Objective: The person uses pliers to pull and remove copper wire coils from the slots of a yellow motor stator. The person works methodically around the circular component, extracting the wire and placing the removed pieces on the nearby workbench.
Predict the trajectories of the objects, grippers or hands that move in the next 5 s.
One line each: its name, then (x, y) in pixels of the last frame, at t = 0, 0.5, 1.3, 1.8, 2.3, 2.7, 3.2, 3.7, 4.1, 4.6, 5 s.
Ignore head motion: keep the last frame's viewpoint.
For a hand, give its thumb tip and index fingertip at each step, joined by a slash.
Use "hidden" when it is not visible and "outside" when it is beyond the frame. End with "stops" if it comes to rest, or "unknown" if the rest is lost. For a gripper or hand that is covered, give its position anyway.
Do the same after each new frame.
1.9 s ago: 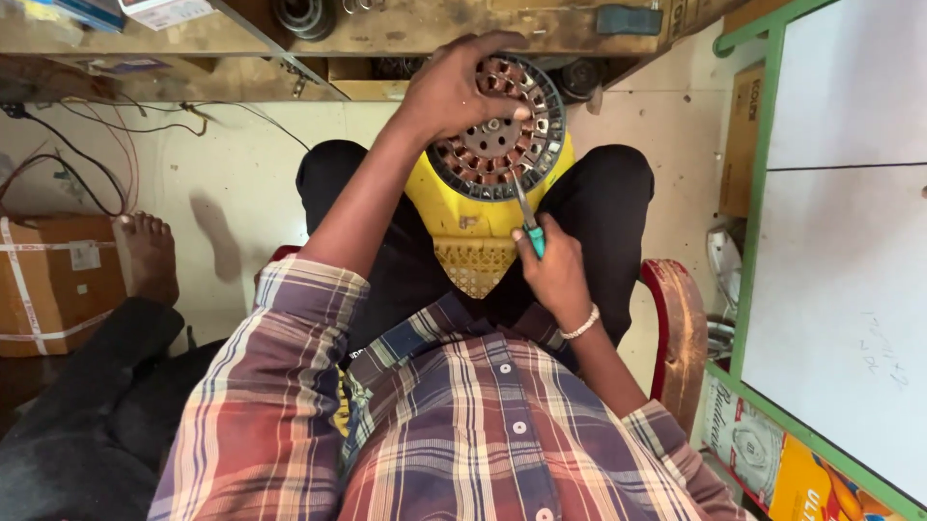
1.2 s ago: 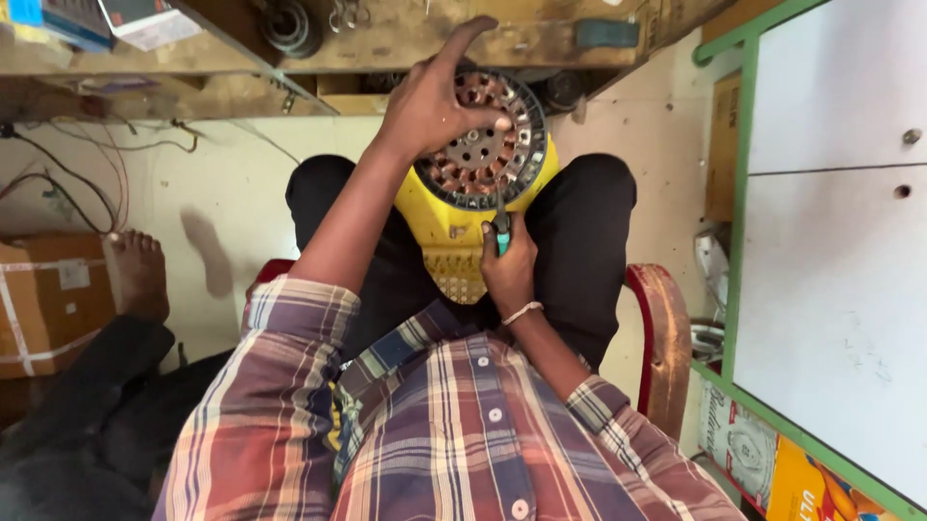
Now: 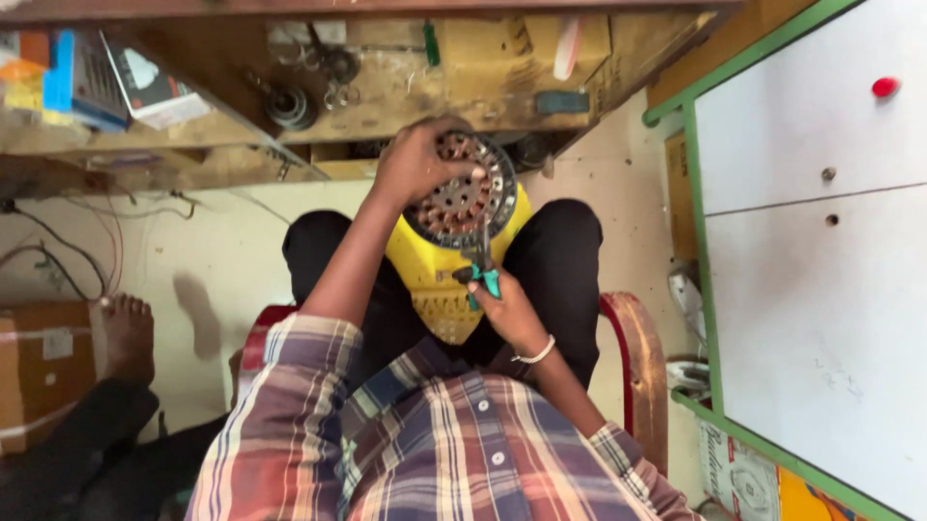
teal-handled needle-nose pliers: (485, 269) (484, 263) (482, 262) (525, 172) (579, 119) (497, 293) (474, 302) (473, 302) (475, 301) (480, 292) (480, 282)
curled copper wire piece: hidden hidden (490, 198) (491, 119) hidden hidden hidden hidden hidden hidden hidden
left hand: (480, 177)/(465, 128) (481, 170)/(463, 125) (475, 163)/(462, 124) (473, 160)/(460, 125) stops
right hand: (467, 286)/(469, 271) (473, 277)/(465, 276) (462, 281)/(457, 270) (507, 181)/(527, 181) (596, 129)/(583, 116) (505, 303)/(502, 285) (477, 313)/(485, 291) (473, 315)/(480, 292) (475, 316)/(482, 291) (492, 309)/(496, 285) (479, 297)/(488, 269)

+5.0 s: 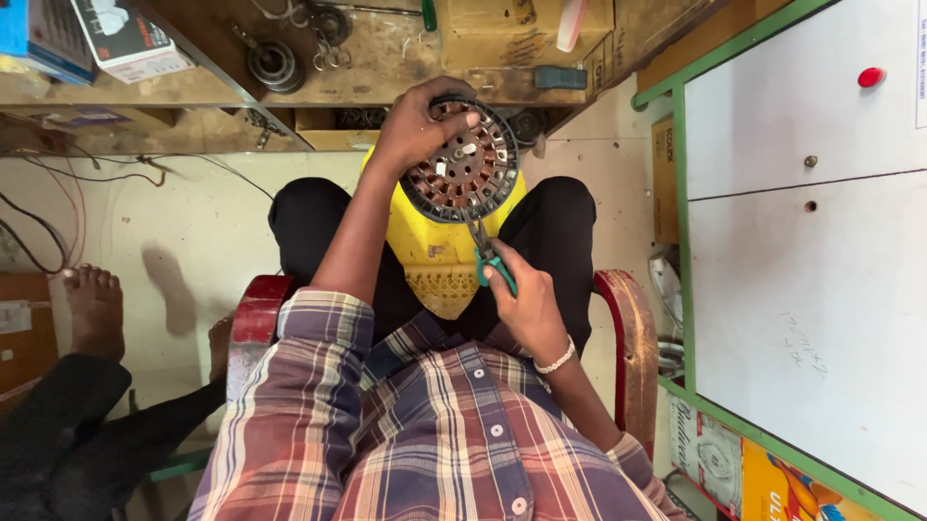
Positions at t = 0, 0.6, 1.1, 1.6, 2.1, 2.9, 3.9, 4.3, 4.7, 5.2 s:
teal-handled needle-nose pliers: (485, 253) (491, 248) (502, 240) (511, 232) (508, 234) (504, 231) (506, 233) (494, 234) stops
left hand: (477, 122)/(469, 93) (467, 112)/(451, 68) (457, 114)/(449, 98) (457, 123)/(447, 105) (448, 120)/(434, 109) (438, 108)/(427, 108) (440, 109)/(426, 106) stops
right hand: (485, 268)/(493, 241) (491, 260)/(497, 228) (496, 251)/(507, 212) (506, 243)/(512, 218) (504, 249)/(509, 218) (500, 259)/(507, 218) (509, 254)/(509, 218) (501, 256)/(500, 227) stops

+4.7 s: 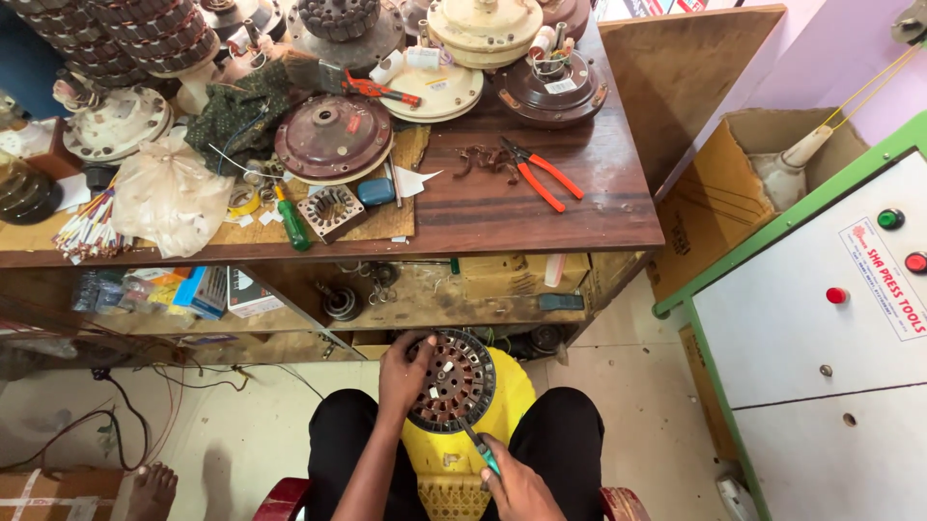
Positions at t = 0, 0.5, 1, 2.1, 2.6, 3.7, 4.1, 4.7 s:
left hand: (431, 339)/(425, 334) (432, 339)/(423, 334) (432, 338)/(426, 333) (434, 334)/(423, 328) (450, 350)/(439, 338) (466, 350)/(449, 330) stops
right hand: (484, 465)/(486, 437) (486, 467)/(488, 440) (485, 464)/(485, 436) (484, 462)/(487, 429) (487, 472)/(501, 431) (473, 472)/(475, 476) (489, 466)/(471, 492) (471, 471)/(467, 443)

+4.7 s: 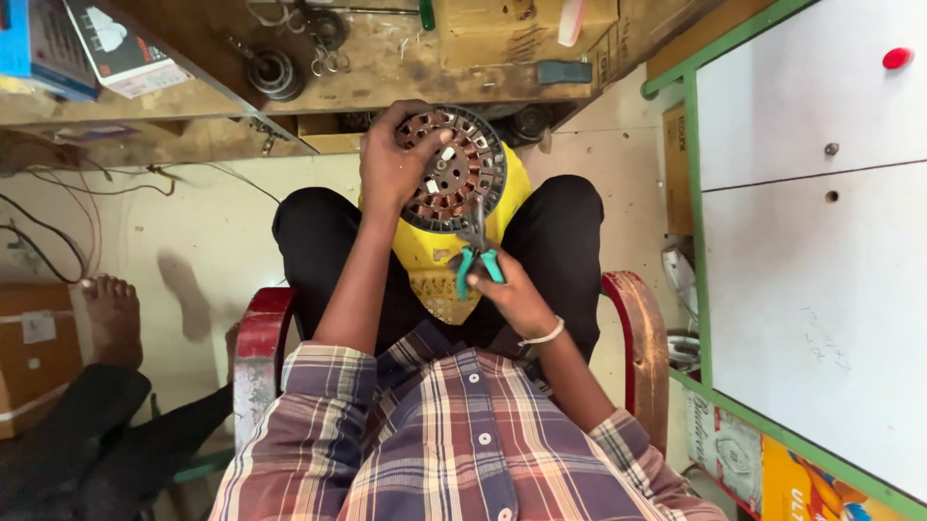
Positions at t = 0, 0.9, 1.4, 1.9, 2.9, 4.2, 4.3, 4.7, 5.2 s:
teal-handled needle-nose pliers: (478, 250) (472, 243) (472, 251) (536, 226) (534, 252) (498, 236) (498, 238) (484, 254) (494, 253)
curled copper wire piece: hidden (456, 199) (468, 194) (535, 165) hidden hidden hidden hidden hidden
left hand: (447, 134)/(426, 109) (440, 134)/(425, 112) (441, 128)/(425, 109) (440, 135)/(423, 114) (438, 123)/(421, 101) (421, 126)/(394, 103) (422, 127)/(393, 96) (421, 127)/(416, 106) (427, 130)/(422, 112)
right hand: (466, 277)/(457, 249) (462, 254)/(472, 246) (465, 255)/(451, 264) (513, 231)/(523, 221) (547, 266)/(538, 241) (502, 255)/(504, 225) (505, 258)/(505, 227) (479, 263)/(487, 232) (486, 261)/(495, 232)

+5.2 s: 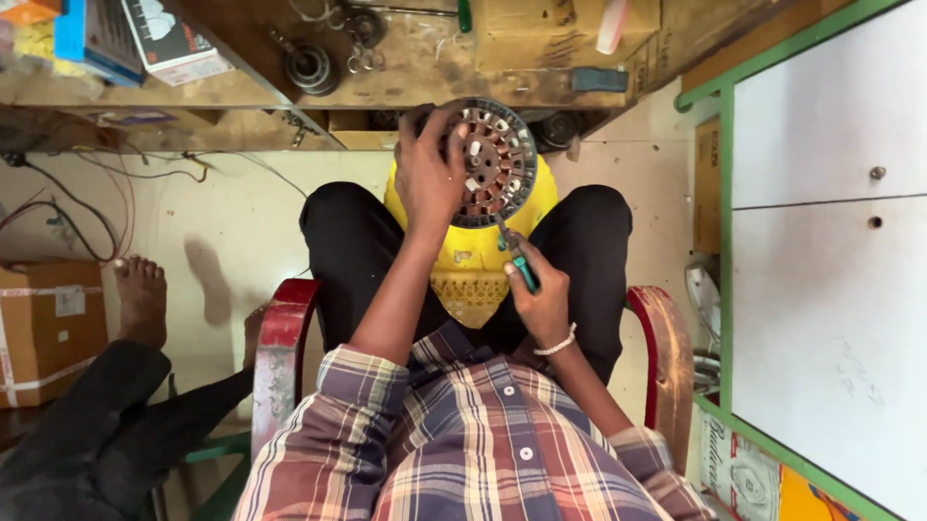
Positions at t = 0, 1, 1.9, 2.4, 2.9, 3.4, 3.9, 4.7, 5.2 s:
round motor stator with copper coils: (477, 162) (485, 163) (501, 176) (500, 173) (500, 173) (505, 158) (498, 174) (478, 179) (478, 176)
teal-handled needle-nose pliers: (516, 256) (505, 260) (509, 256) (504, 260) (597, 182) (650, 52) (576, 261) (534, 265) (533, 253)
C-shaped copper wire piece: hidden (496, 205) (508, 213) (505, 206) (605, 123) outside stops
left hand: (460, 127)/(456, 109) (473, 128)/(466, 107) (484, 136)/(475, 117) (483, 137)/(476, 116) (480, 136)/(471, 121) (490, 119)/(482, 98) (484, 121)/(466, 99) (437, 149)/(427, 130) (461, 148)/(427, 124)
right hand: (507, 264)/(518, 235) (489, 284)/(491, 288) (497, 278)/(499, 253) (484, 280)/(485, 276) (578, 189)/(588, 186) (672, 59)/(678, 33) (584, 274)/(585, 255) (535, 282)/(543, 253) (538, 272)/(542, 245)

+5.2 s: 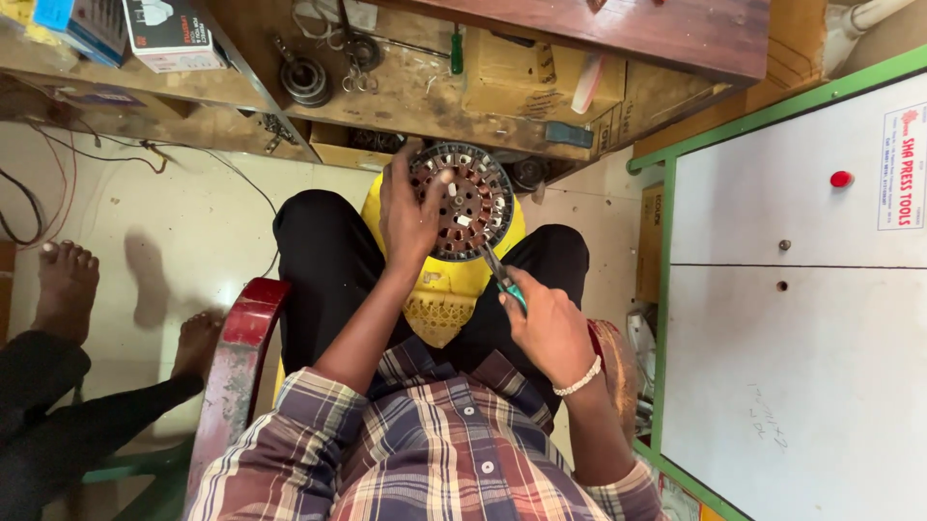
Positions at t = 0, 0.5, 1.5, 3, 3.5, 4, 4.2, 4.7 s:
teal-handled needle-nose pliers: (503, 279) (490, 287) (483, 302) (514, 270) (626, 58) (638, 40) outside (615, 130)
curled copper wire piece: hidden hidden (468, 247) (508, 234) hidden hidden hidden hidden
left hand: (447, 172)/(416, 146) (451, 186)/(434, 150) (457, 190)/(446, 154) (459, 186)/(447, 157) (455, 177)/(443, 151) (458, 177)/(436, 146) (462, 179)/(431, 141) (451, 173)/(407, 139)
right hand: (506, 298)/(511, 273) (489, 299)/(496, 274) (472, 318)/(483, 320) (500, 279)/(511, 266) (641, 58)/(643, 40) (649, 16)/(652, 21) outside (640, 137)/(620, 139)

